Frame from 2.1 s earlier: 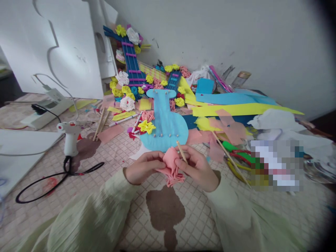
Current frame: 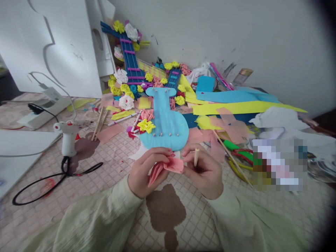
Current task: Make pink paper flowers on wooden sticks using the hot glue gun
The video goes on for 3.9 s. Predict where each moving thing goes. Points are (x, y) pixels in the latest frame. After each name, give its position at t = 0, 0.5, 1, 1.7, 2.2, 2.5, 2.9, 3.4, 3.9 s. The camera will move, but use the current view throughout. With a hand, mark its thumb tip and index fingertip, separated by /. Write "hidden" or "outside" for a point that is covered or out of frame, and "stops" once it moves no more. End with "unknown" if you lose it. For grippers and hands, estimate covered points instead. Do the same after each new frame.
pink paper flower: (168, 167) (169, 170) (169, 169) (169, 170) (169, 170) (169, 171) (171, 175) (171, 180) (169, 185)
wooden stick: (196, 157) (195, 159) (196, 161) (196, 163) (197, 165) (197, 165) (190, 174) (198, 170) (188, 172)
left hand: (169, 170)/(172, 164) (172, 174)/(180, 162) (170, 172)/(177, 162) (171, 173)/(176, 165) (171, 173)/(176, 165) (171, 174)/(176, 168) (177, 181)/(180, 174) (165, 189)/(183, 178) (174, 174)/(176, 174)
right hand: (180, 169)/(184, 164) (180, 171)/(182, 165) (182, 168)/(182, 165) (180, 172)/(180, 165) (181, 169)/(180, 165) (180, 173)/(181, 167) (181, 197)/(187, 182) (181, 183)/(188, 179) (176, 187)/(180, 181)

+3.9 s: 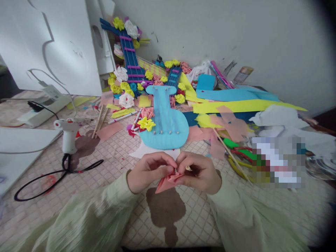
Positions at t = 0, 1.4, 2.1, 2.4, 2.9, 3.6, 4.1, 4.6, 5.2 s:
pink paper flower: (169, 181) (170, 167) (171, 168) (171, 167) (172, 164) (172, 162) (168, 166) (169, 165) (169, 161)
wooden stick: (188, 169) (187, 155) (180, 155) (183, 152) (183, 149) (181, 196) (186, 183) (185, 155) (179, 156)
left hand: (175, 171)/(176, 170) (175, 166)/(173, 165) (175, 172)/(175, 170) (174, 171)/(172, 169) (171, 166)/(171, 161) (169, 167)/(173, 164) (170, 169)/(171, 166) (170, 164)/(173, 170) (169, 165)/(170, 165)
right hand: (176, 183)/(180, 177) (178, 163)/(184, 166) (174, 167)/(176, 165) (176, 167)/(178, 163) (175, 164)/(175, 154) (180, 172)/(175, 176) (178, 169)/(177, 173) (175, 160)/(173, 150) (172, 160)/(171, 151)

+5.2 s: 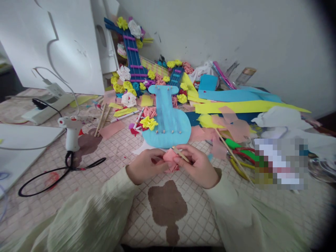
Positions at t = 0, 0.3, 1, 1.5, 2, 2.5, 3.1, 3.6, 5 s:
pink paper flower: (171, 160) (171, 162) (171, 163) (174, 168) stops
wooden stick: (182, 155) (181, 155) (176, 161) (173, 165) (174, 163) (174, 168) (174, 164) (172, 166) (175, 164)
left hand: (171, 164)/(172, 164) (171, 163)/(171, 167) (173, 166)/(172, 171) (177, 169)/(175, 176) (176, 169)/(172, 175) (177, 172)/(175, 177) (176, 165)/(172, 177) (176, 169)/(174, 177) (176, 167)/(175, 176)
right hand: (175, 159)/(173, 150) (175, 159)/(174, 150) (179, 162)/(178, 163) (180, 163)/(174, 160) (182, 162)/(177, 164) (179, 166)/(174, 163) (181, 164)/(175, 166) stops

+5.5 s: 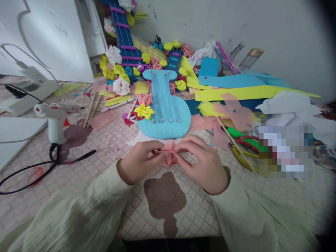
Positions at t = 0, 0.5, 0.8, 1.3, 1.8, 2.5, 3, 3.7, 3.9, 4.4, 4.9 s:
pink paper flower: (169, 153) (169, 148) (168, 149) (165, 148) (165, 146) (165, 143) (164, 141) (163, 145) (163, 148) (162, 151) (162, 151)
wooden stick: (172, 151) (172, 151) (172, 151) (172, 147) (174, 145) (173, 147) stops
white hot glue gun: (55, 120) (55, 120) (55, 120) (55, 120) (55, 120) (55, 120) (55, 120) (55, 120) (55, 120) (53, 120) (118, 216)
left hand: (170, 153)/(171, 160) (170, 152)/(171, 158) (169, 153)/(169, 158) (169, 156)/(169, 153) (171, 151)/(169, 153) (169, 148)/(166, 151) (167, 146)/(164, 148) (147, 143)/(149, 134) (95, 145)/(95, 150) (70, 126)/(67, 129) (96, 212)/(113, 196)
right hand: (179, 152)/(175, 153) (178, 152)/(174, 152) (177, 152)/(172, 151) (179, 147)/(175, 148) (180, 147)/(177, 147) (179, 148)/(175, 148) (179, 149)/(171, 146) (177, 146)/(172, 146) (177, 147)/(171, 147) (175, 150)/(169, 150) (174, 149)/(169, 149)

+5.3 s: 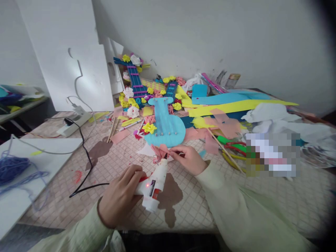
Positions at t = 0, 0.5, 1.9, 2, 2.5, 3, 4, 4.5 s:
white hot glue gun: (153, 185) (154, 184) (150, 180) (150, 180) (149, 182) (101, 158) (86, 143) (86, 143)
left hand: (129, 191)/(146, 180) (139, 186)/(147, 181) (138, 181)/(143, 180) (139, 182)/(143, 180) (139, 186)/(145, 179) (111, 163)/(107, 160) (133, 166)/(135, 156) (170, 157)/(169, 155)

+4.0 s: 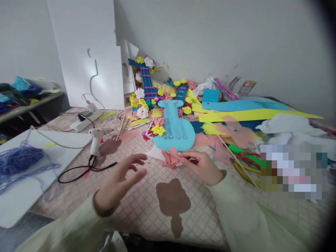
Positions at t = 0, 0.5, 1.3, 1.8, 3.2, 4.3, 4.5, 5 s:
pink paper flower: (171, 158) (174, 155) (170, 156) (171, 157) (160, 145) (177, 162) (175, 168) (174, 165)
wooden stick: (180, 157) (181, 156) (179, 158) (179, 160) (176, 150) (189, 152) (187, 159) (189, 156)
left hand: (144, 168)/(145, 157) (180, 162)/(178, 159) (176, 164)/(176, 161) (177, 165)/(177, 162) (163, 149)/(165, 151) (173, 161)/(178, 159) (173, 161)/(180, 160) (175, 166)/(179, 167)
right hand: (181, 159)/(177, 158) (183, 157)/(178, 156) (181, 159)/(178, 158) (182, 160)/(181, 164) (188, 153)/(181, 149) (179, 160)/(180, 161) (177, 168)/(178, 165) (178, 164)/(179, 163)

